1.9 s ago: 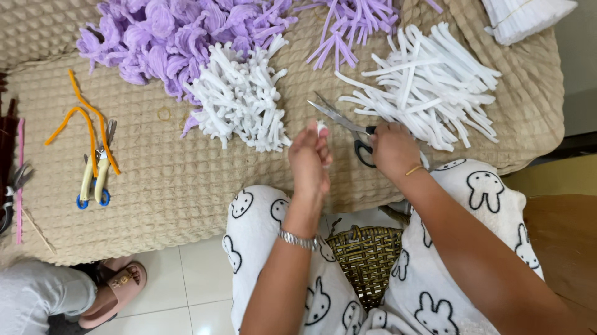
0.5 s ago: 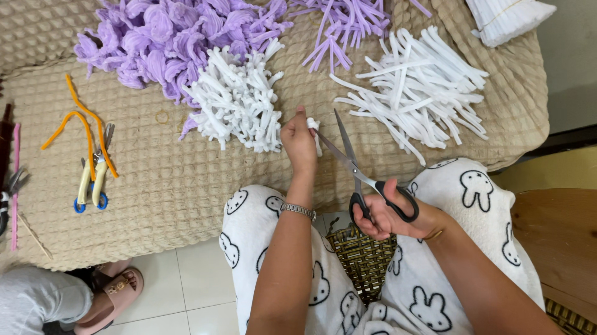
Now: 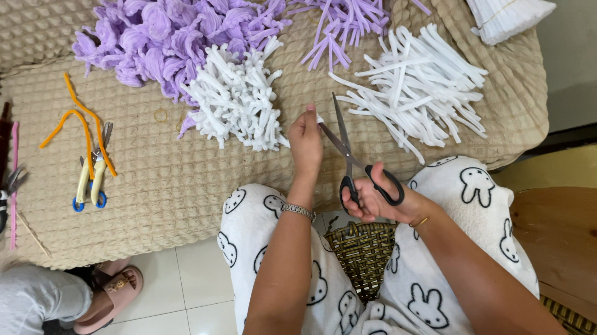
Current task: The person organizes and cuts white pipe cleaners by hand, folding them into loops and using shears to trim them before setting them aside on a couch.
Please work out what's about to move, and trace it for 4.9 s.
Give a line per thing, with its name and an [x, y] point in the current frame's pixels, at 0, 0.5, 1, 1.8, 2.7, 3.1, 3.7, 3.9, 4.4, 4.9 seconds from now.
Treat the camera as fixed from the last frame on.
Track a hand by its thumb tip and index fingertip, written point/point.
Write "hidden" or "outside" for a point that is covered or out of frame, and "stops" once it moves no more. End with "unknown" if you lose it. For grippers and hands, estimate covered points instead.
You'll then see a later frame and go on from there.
black-handled scissors: [352, 159] [350, 156] [346, 156] [352, 148] [353, 147] [353, 145] [353, 143] [350, 145] [347, 149] [347, 151]
short folded white pipe cleaner bundle: [319, 123] [327, 120] [320, 118] [342, 120] [344, 120] [350, 121] [348, 122] [339, 121] [330, 117] [329, 117]
left hand: [309, 107]/[320, 134] [317, 109]/[325, 134] [308, 108]/[319, 130] [334, 113]/[337, 135] [335, 113]/[335, 136] [343, 115]/[345, 136] [337, 113]/[341, 136] [326, 112]/[332, 137] [319, 109]/[326, 131] [317, 109]/[323, 130]
right hand: [380, 162]/[346, 203] [376, 158]/[337, 191] [360, 162]/[352, 194] [374, 153]/[344, 186] [371, 150]/[353, 185] [377, 149]/[343, 183] [386, 153]/[337, 183] [387, 157]/[338, 185] [381, 152]/[350, 186] [369, 158]/[346, 189]

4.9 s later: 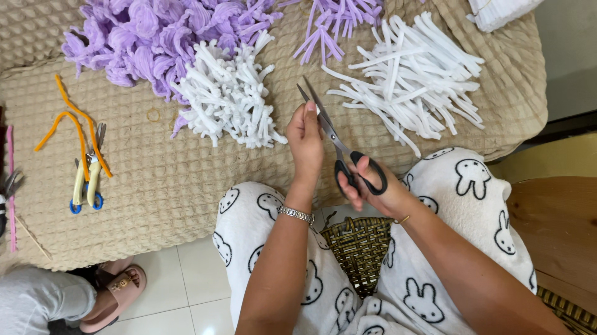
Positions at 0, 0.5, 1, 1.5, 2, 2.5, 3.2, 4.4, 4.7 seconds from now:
black-handled scissors: [340, 146] [390, 105] [360, 148] [350, 150] stops
short folded white pipe cleaner bundle: [316, 112] [343, 124] [335, 121] [310, 131] [315, 113] stops
bunch of long white pipe cleaners: hidden hidden hidden hidden [396, 76] [414, 74] [468, 52] [367, 102] [345, 99]
left hand: [309, 103]/[316, 125] [335, 111]/[338, 133] [315, 103]/[333, 116] [293, 109]/[303, 121] [318, 115]/[301, 116] [332, 111]/[336, 112] [336, 116]/[343, 118] [371, 147]/[377, 125] [344, 119]/[346, 109]
right hand: [363, 153]/[341, 184] [412, 122]/[378, 150] [364, 161]/[372, 151] [367, 152]/[369, 155] [377, 95]/[397, 94] [410, 90]/[402, 97] [468, 72]/[462, 59] [369, 110]/[369, 122] [361, 117]/[358, 133]

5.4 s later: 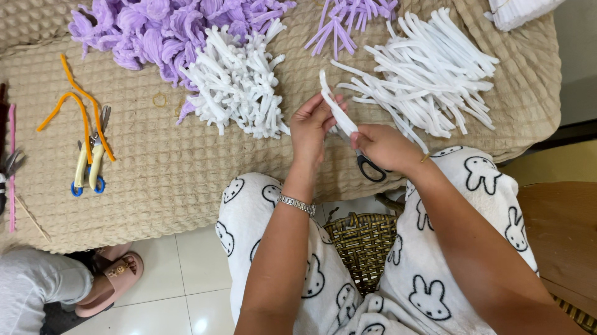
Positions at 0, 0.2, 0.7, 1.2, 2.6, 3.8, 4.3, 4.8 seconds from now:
bunch of long white pipe cleaners: [340, 114] [339, 112] [350, 121] [360, 121] [358, 123] [351, 131] [349, 136] [364, 126]
left hand: [331, 98]/[331, 90] [327, 97]/[326, 92] [353, 107]/[351, 99] [361, 113]/[364, 110] [359, 108]/[365, 106] [360, 110]/[365, 115] [361, 114]/[365, 118] [369, 114]/[379, 124]
right hand: [355, 136]/[356, 148] [354, 127]/[356, 142] [353, 124]/[357, 114] [378, 95]/[383, 91] [382, 92]/[379, 81] [369, 101]/[369, 97] [365, 106]/[364, 102] [383, 90]/[384, 94]

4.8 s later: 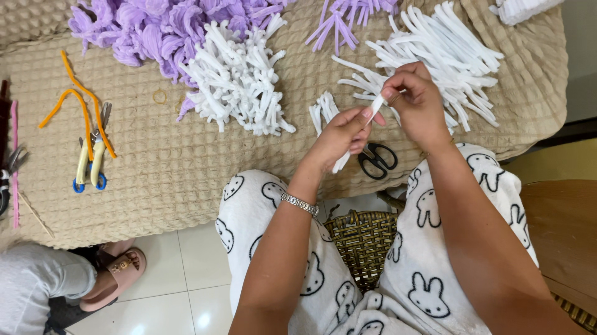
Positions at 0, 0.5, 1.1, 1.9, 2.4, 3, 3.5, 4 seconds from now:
bunch of long white pipe cleaners: [364, 123] [379, 118] [346, 105] [363, 101] [360, 106] [353, 117] [355, 119] [348, 106]
left hand: [369, 111]/[380, 121] [378, 131]/[388, 135] [330, 89]/[343, 85] [352, 105]/[352, 115] [345, 104]/[348, 93] [351, 115]/[347, 107] [348, 123]/[351, 117] [339, 98]/[338, 97]
right hand: [384, 86]/[385, 90] [399, 76]/[401, 80] [360, 111]/[356, 114] [386, 101]/[386, 103] [384, 111]/[378, 118] [381, 111]/[378, 116] [389, 104]/[383, 106] [370, 114]/[367, 115]

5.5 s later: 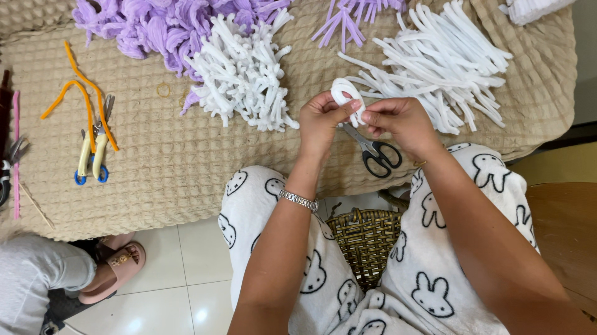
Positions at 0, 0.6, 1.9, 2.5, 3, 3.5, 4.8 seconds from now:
bunch of long white pipe cleaners: [349, 100] [345, 101] [351, 93] [354, 90] [352, 92] [348, 95] [331, 105]
left hand: [361, 101]/[350, 95] [356, 104]/[348, 99] [355, 98]/[339, 99] [361, 109]/[349, 98] [358, 109]/[348, 98] [341, 90]/[345, 88] [313, 85]/[324, 85]
right hand: [363, 117]/[364, 113] [363, 118]/[365, 119] [359, 113]/[362, 113] [364, 111]/[363, 111] [360, 113]/[361, 111] [366, 106]/[367, 105] [346, 116]/[348, 125]

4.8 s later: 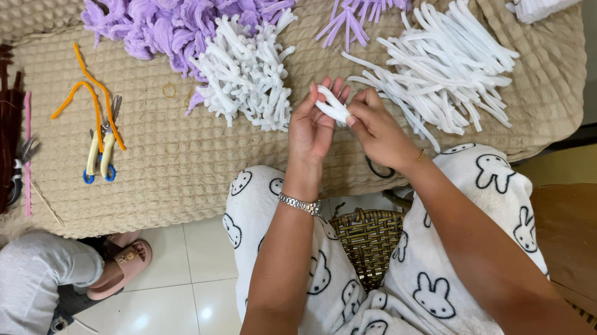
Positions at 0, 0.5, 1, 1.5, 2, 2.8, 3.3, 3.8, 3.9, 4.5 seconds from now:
black-handled scissors: [368, 147] [368, 147] [368, 147] [366, 143] [367, 140] [377, 153] [371, 140] [377, 121] [380, 120] [382, 126]
bunch of long white pipe cleaners: [333, 105] [338, 107] [331, 107] [328, 93] [331, 85] [319, 91] [341, 100] [369, 108] stops
left hand: [316, 85]/[326, 85] [322, 79]/[332, 91] [314, 82]/[322, 95] [313, 79]/[326, 95] [325, 82]/[335, 83] [308, 83]/[319, 95] [328, 90]/[343, 108] [365, 102]/[366, 113] stops
right hand: [348, 115]/[350, 125] [349, 113]/[349, 126] [342, 123]/[344, 127] [376, 164]/[388, 153] [377, 160]/[387, 156] [419, 163]/[375, 196] [405, 151]/[360, 181] [424, 133]/[350, 158] [425, 132]/[352, 156] [409, 134]/[365, 164]

